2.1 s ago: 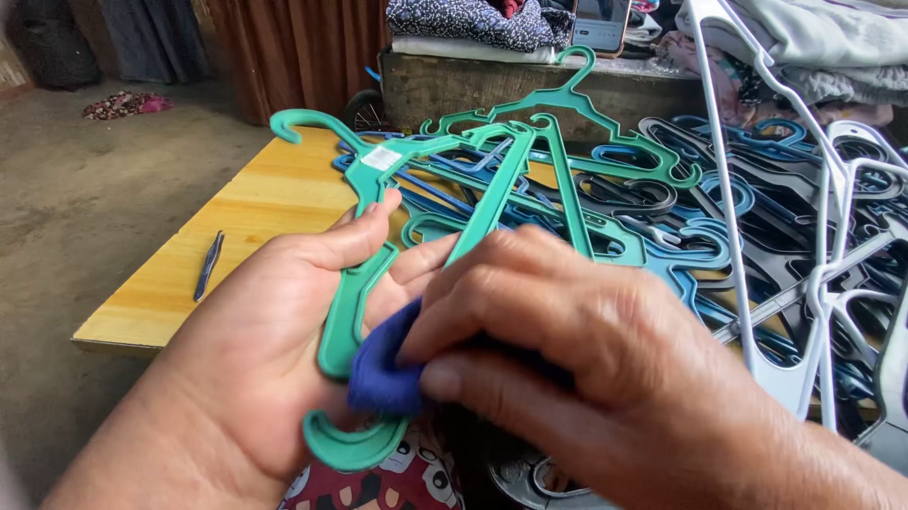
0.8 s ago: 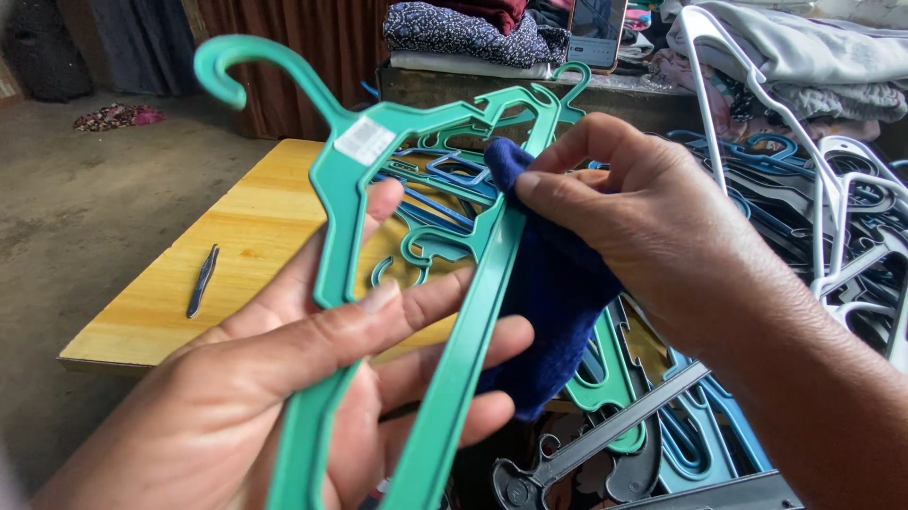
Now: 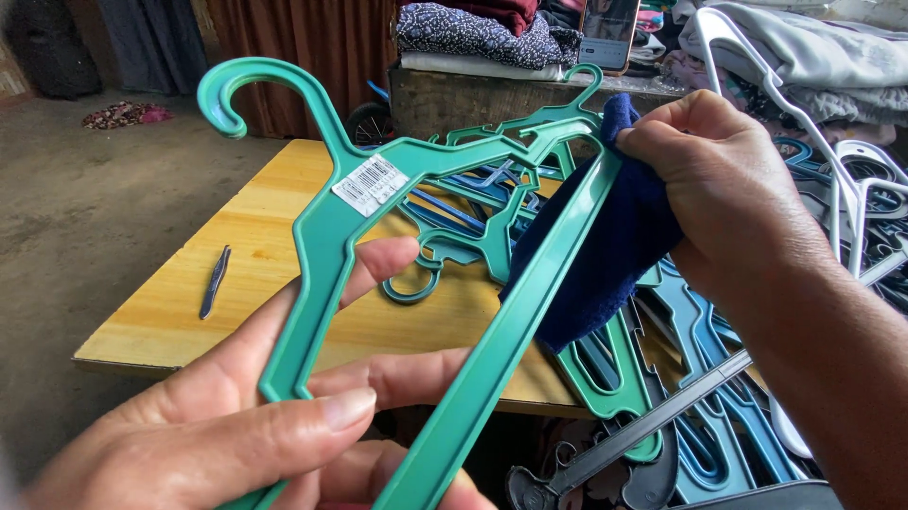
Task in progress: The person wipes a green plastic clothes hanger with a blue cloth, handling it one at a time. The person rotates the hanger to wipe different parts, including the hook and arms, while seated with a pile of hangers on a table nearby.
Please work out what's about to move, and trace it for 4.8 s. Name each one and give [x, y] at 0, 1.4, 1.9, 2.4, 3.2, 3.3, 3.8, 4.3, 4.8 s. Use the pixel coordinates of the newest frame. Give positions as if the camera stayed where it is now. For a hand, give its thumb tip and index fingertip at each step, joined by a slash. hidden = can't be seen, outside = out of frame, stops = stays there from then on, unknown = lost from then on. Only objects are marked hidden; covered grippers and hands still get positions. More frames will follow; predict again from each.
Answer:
green plastic hanger with barcode sticker: [352, 205] [244, 309] [315, 310] [328, 299] [353, 257] [348, 258] [364, 268] [381, 313] [380, 347]
blue cloth: [596, 241] [606, 292] [589, 292] [575, 320] [540, 322] [511, 228] [527, 353] [557, 374] [553, 446]
left hand: [333, 393]/[384, 269] [272, 210]/[392, 209] [333, 218]/[446, 211] [362, 212]/[452, 208] [390, 157]/[462, 155] [384, 152]/[468, 150] [376, 155]/[446, 127] [417, 205]/[478, 201] [428, 230]/[488, 240]
right hand: [629, 132]/[639, 133] [598, 158]/[580, 170] [554, 166]/[559, 161] [517, 201]/[525, 187] [464, 207]/[468, 187] [442, 227]/[445, 206] [440, 219]/[438, 199] [503, 242]/[493, 211] [473, 293]/[473, 265]

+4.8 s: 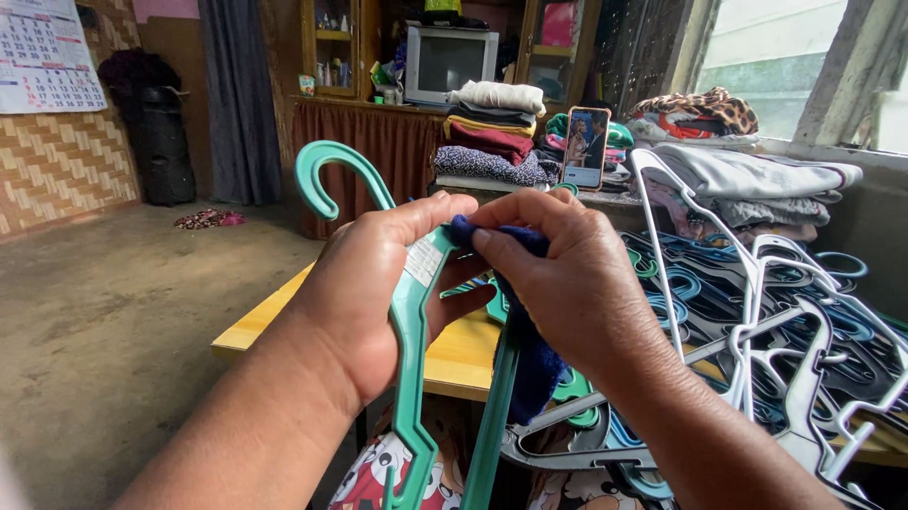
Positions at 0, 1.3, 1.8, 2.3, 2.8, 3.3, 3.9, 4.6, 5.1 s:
green plastic hanger with barcode sticker: [421, 272] [441, 271] [434, 269] [406, 270] [376, 299] [336, 336] [320, 365] [301, 350] [357, 305]
blue cloth: [532, 340] [555, 359] [584, 350] [569, 332] [587, 340] [612, 371] [612, 390] [608, 349] [618, 347]
left hand: [449, 199]/[484, 207] [464, 192]/[495, 197] [479, 174]/[523, 178] [457, 182]/[525, 180] [413, 221]/[492, 217] [398, 269]/[480, 265] [382, 291]/[472, 286] [359, 298]/[462, 282] [309, 267]/[263, 340]
right hand: [477, 240]/[477, 228] [494, 231]/[488, 215] [540, 210]/[532, 192] [544, 214]/[543, 197] [561, 212]/[555, 203] [577, 257]/[546, 249] [559, 271]/[530, 262] [619, 248]/[592, 234] [659, 205]/[624, 226]

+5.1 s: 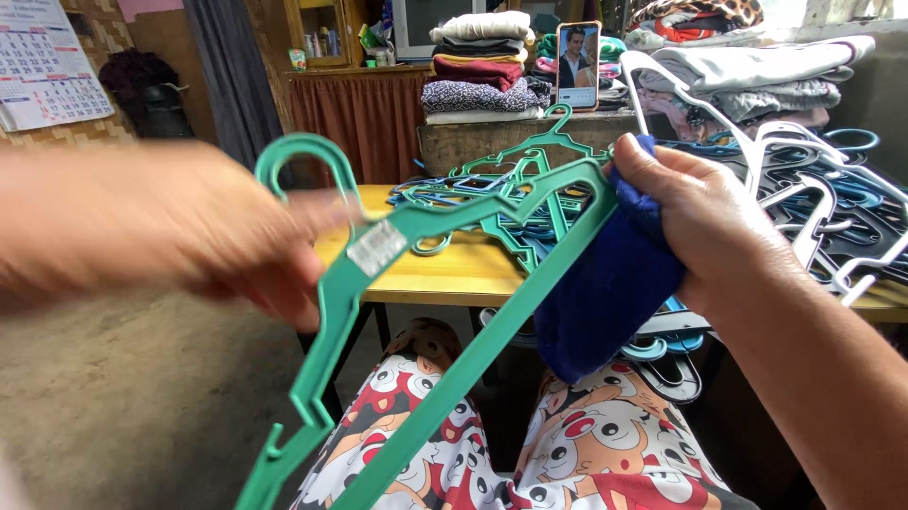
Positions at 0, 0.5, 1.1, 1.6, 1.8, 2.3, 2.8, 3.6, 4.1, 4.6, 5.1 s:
green plastic hanger with barcode sticker: [372, 255] [416, 256] [394, 261] [398, 263] [379, 261] [386, 262] [358, 254] [182, 225] [386, 352] [399, 235] [392, 225]
blue cloth: [607, 276] [582, 286] [546, 245] [560, 258] [551, 262] [587, 293] [611, 294] [617, 331] [565, 332] [553, 321] [515, 243]
left hand: [327, 201]/[294, 276] [516, 205]/[521, 230] [529, 154]/[534, 194] [516, 192]/[522, 212] [503, 197]/[509, 227] [495, 208]/[495, 232] [487, 199]/[493, 212] [505, 230]/[493, 257] [503, 196]/[507, 218] [496, 172]/[509, 189] [499, 151]/[516, 168]
right hand: [629, 139]/[603, 167] [607, 161]/[575, 192] [537, 183]/[536, 173] [537, 182]/[537, 177] [557, 185]/[535, 183] [553, 196]/[535, 211] [563, 190]/[534, 193] [535, 248]/[526, 255] [540, 216]/[523, 237] [516, 202]/[497, 224] [506, 160]/[531, 152]

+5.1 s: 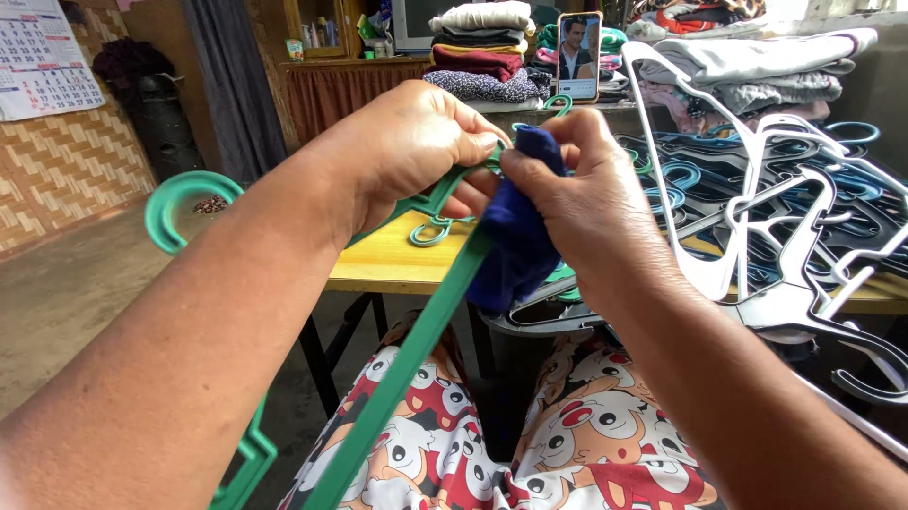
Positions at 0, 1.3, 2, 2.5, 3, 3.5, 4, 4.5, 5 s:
green plastic hanger with barcode sticker: [390, 215] [384, 211] [404, 178] [407, 194] [392, 174] [395, 223] [420, 219] [429, 219] [432, 220]
blue cloth: [514, 234] [595, 288] [518, 287] [527, 306] [513, 295] [522, 367] [529, 364] [534, 366] [544, 368]
metal tweezers: hidden [301, 239] [301, 239] [315, 218] [323, 206] [316, 215] [298, 142] [374, 75] hidden
left hand: [498, 141]/[515, 159] [420, 157]/[401, 113] [320, 78]/[319, 126] [315, 242]/[308, 222] [311, 208]/[321, 205] [291, 222]/[306, 220] [282, 150]/[294, 145] [354, 85]/[361, 76] [331, 59]/[325, 57]
right hand: [505, 151]/[529, 143] [535, 193]/[527, 214] [460, 194]/[462, 209] [449, 217]/[466, 210] [439, 198]/[449, 213] [441, 246]/[448, 276] [473, 253]/[469, 276] [501, 271]/[491, 288] [525, 287]/[507, 301]

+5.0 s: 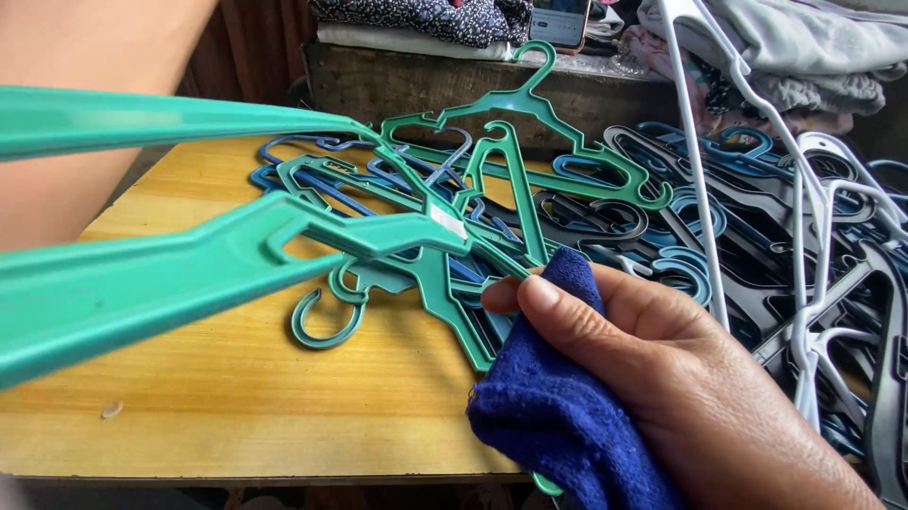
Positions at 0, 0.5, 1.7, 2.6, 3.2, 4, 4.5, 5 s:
green plastic hanger with barcode sticker: [440, 224] [436, 218] [333, 240] [404, 204] [415, 235] [432, 238] [448, 260] [429, 222]
blue cloth: [565, 397] [557, 382] [506, 313] [492, 321] [536, 281] [571, 282] [613, 290] [626, 274]
left hand: [323, 32]/[315, 29] outside/[306, 29] [334, 197]/[379, 204] [417, 210]/[451, 202] [405, 176]/[441, 171] [426, 176]/[460, 170] [463, 199]/[493, 215] [441, 161]/[467, 174]
right hand: [547, 306]/[521, 316] [542, 295]/[515, 300] [491, 191]/[503, 116] [460, 226]/[494, 177] [500, 197]/[486, 188] [555, 191]/[520, 175] [570, 192]/[561, 222] [625, 119]/[587, 148]

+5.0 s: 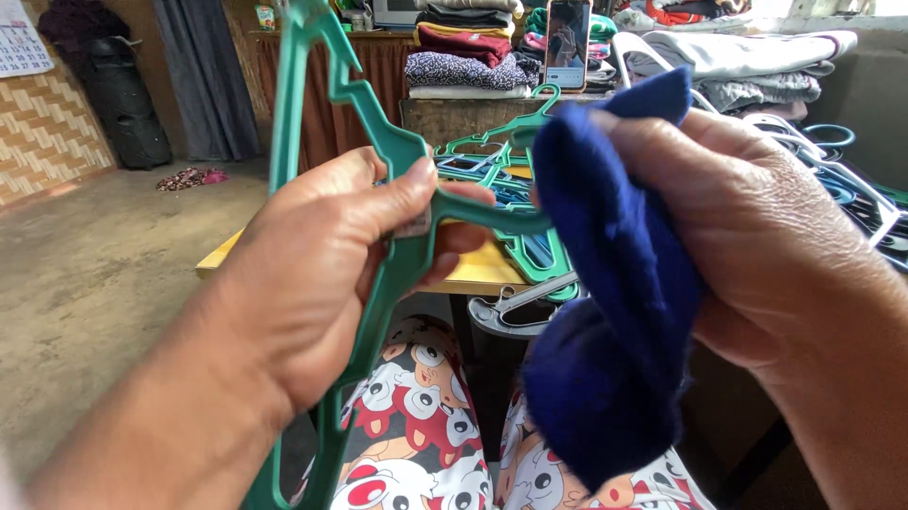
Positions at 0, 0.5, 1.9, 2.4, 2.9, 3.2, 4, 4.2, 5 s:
green plastic hanger with barcode sticker: [413, 224] [394, 245] [428, 211] [378, 180] [376, 197] [354, 196] [393, 114] [365, 144] [356, 346]
blue cloth: [613, 276] [461, 228] [519, 192] [471, 215] [454, 208] [460, 224] [507, 206] [487, 242] [469, 273]
left hand: [424, 161]/[452, 175] [438, 166]/[454, 196] [396, 164]/[449, 211] [311, 42]/[400, 160] [339, 64]/[380, 198] [312, 54]/[388, 178] outside/[430, 137] outside/[420, 131] outside/[394, 204]
right hand: [612, 119]/[574, 148] [404, 149]/outside [423, 48]/[422, 83] [408, 66]/[402, 74] [394, 75]/[389, 85] [382, 120]/[389, 109] [446, 101]/[477, 80] [409, 136]/[452, 132] [390, 127]/[393, 141]

